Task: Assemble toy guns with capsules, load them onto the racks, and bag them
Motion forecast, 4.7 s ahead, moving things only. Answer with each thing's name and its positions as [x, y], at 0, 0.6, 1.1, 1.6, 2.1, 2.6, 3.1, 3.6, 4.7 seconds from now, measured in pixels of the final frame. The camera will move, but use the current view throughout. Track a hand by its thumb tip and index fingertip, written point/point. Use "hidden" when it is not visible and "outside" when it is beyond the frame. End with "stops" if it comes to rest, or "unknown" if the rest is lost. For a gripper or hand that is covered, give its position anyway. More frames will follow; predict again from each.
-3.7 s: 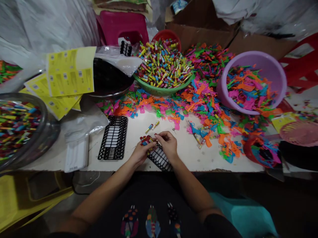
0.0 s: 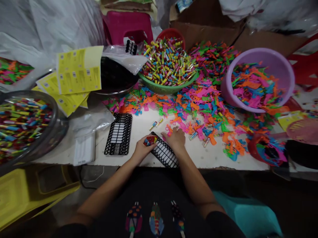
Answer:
pink toy gun: hidden [177, 128] [167, 135] [185, 134] hidden hidden hidden hidden hidden
left hand: [157, 144]/[155, 137] [159, 145]/[157, 137] [160, 147]/[161, 139] [162, 144]/[161, 138] [159, 140]/[155, 140] [159, 141]/[155, 139] [160, 143]/[158, 137] [149, 144]/[148, 140] [158, 140]/[156, 135]
right hand: [165, 132]/[174, 128] [176, 132]/[176, 131] [163, 138]/[161, 140] [184, 133]/[180, 140] [212, 124]/[219, 127] [172, 132]/[180, 126] [170, 134]/[169, 139] [151, 132]/[151, 127] [165, 132]/[167, 138]

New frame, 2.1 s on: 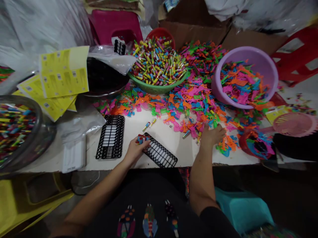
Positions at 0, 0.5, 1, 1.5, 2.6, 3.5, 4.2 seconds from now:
pink toy gun: hidden hidden [151, 132] [151, 132] [155, 134] [193, 126] hidden
pink toy gun: hidden hidden hidden hidden [151, 126] [151, 126] [160, 126]
left hand: [152, 141]/[148, 140] [151, 141]/[147, 139] [152, 144]/[150, 138] [142, 145]/[141, 141] [150, 141]/[148, 135] [150, 140]/[148, 139] [149, 140]/[147, 135]
right hand: [203, 121]/[211, 124] [165, 131]/[173, 125] [162, 134]/[161, 138] [144, 133]/[144, 128] [156, 132]/[159, 138] [183, 123]/[186, 124] [161, 129]/[162, 127]

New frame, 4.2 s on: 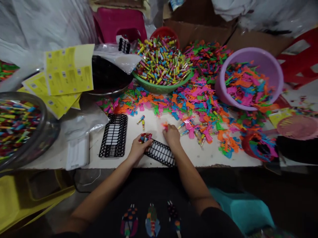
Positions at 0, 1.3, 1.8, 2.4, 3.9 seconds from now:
bunch of colorful capsules: [145, 138] [158, 148] [145, 134] [145, 136] [148, 139]
pink toy gun: [165, 126] [170, 140] hidden hidden hidden
pink and green toy gun: hidden hidden hidden [198, 104] [162, 134]
left hand: [153, 139]/[151, 135] [158, 152]/[165, 146] [154, 136]/[151, 133] [152, 139]/[150, 136] [158, 143]/[153, 140]
right hand: [164, 129]/[165, 127] [167, 137]/[168, 141] [204, 114]/[210, 113] [198, 108]/[203, 98] [159, 134]/[157, 135]

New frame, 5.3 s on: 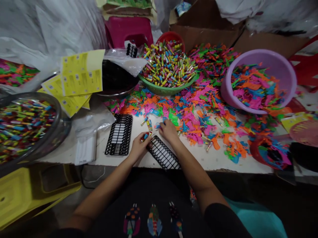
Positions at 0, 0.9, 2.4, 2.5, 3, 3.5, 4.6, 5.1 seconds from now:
bunch of colorful capsules: [146, 137] [149, 137] [148, 139] [150, 139] [153, 135] [153, 138] hidden hidden
blue toy gun: [160, 126] [160, 136] hidden hidden hidden hidden hidden hidden
green toy gun: hidden [172, 122] [172, 122] [183, 118] [165, 132] [165, 134] hidden hidden
left hand: [152, 137]/[151, 134] [158, 139]/[156, 139] [154, 138]/[154, 136] [156, 138]/[156, 136] [159, 134]/[160, 132] [160, 138]/[160, 133] [150, 129]/[147, 127] [152, 129]/[149, 128]
right hand: [160, 128]/[160, 124] [162, 144]/[160, 133] [173, 124]/[173, 120] [184, 118]/[183, 114] [166, 129]/[161, 127] [166, 131]/[161, 133] [171, 119]/[172, 114] [171, 117]/[171, 119]

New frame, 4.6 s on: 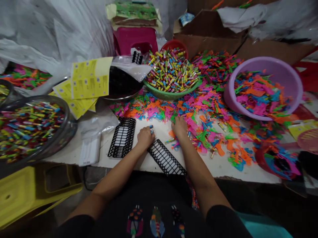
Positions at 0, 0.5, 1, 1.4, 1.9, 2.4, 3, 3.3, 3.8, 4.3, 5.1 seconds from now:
small bunch of blue and yellow capsules: [150, 128] [152, 132] [154, 137] [157, 139] [152, 139] [158, 139] [158, 143] [159, 145] [150, 140] [147, 145] [146, 137]
green toy gun: [174, 119] [174, 120] [166, 130] [172, 132] [196, 120] hidden hidden hidden hidden hidden hidden
blue toy gun: hidden hidden hidden hidden hidden hidden hidden hidden hidden [165, 120] [164, 126]
left hand: [152, 133]/[150, 130] [154, 132]/[152, 131] [161, 138]/[160, 134] [161, 140]/[161, 136] [157, 139]/[157, 136] [165, 140]/[165, 137] [164, 145]/[164, 140] [166, 149]/[167, 141] [159, 141]/[157, 136] [151, 142]/[152, 137] [152, 137]/[152, 133]
right hand: [173, 123]/[174, 118] [173, 121]/[174, 123] [167, 133]/[168, 138] [174, 134]/[175, 138] [190, 115]/[193, 116] [170, 133]/[171, 135] [170, 137]/[173, 141] [171, 137]/[174, 141] [198, 121]/[202, 126] [167, 122]/[166, 118] [163, 130]/[161, 134]

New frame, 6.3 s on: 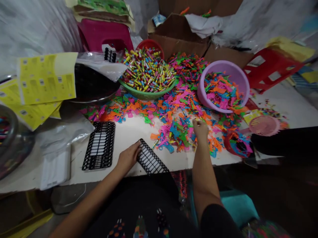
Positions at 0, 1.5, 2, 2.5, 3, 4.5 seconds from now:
black plastic rack: [151, 159] [143, 156] stops
few colorful capsules: hidden [140, 147] [135, 143] [136, 140] [128, 142] [133, 142]
orange toy gun: hidden hidden hidden [164, 116] [139, 137] hidden
left hand: [140, 150]/[141, 142] [147, 151]/[148, 147] [142, 144]/[141, 141] [141, 141]/[141, 137] [136, 141]/[139, 144] [138, 142]/[139, 137]
right hand: [192, 120]/[192, 124] [145, 140]/[141, 137] [186, 116]/[194, 118] [175, 116]/[181, 112] [155, 136]/[151, 126] [147, 124]/[150, 122]

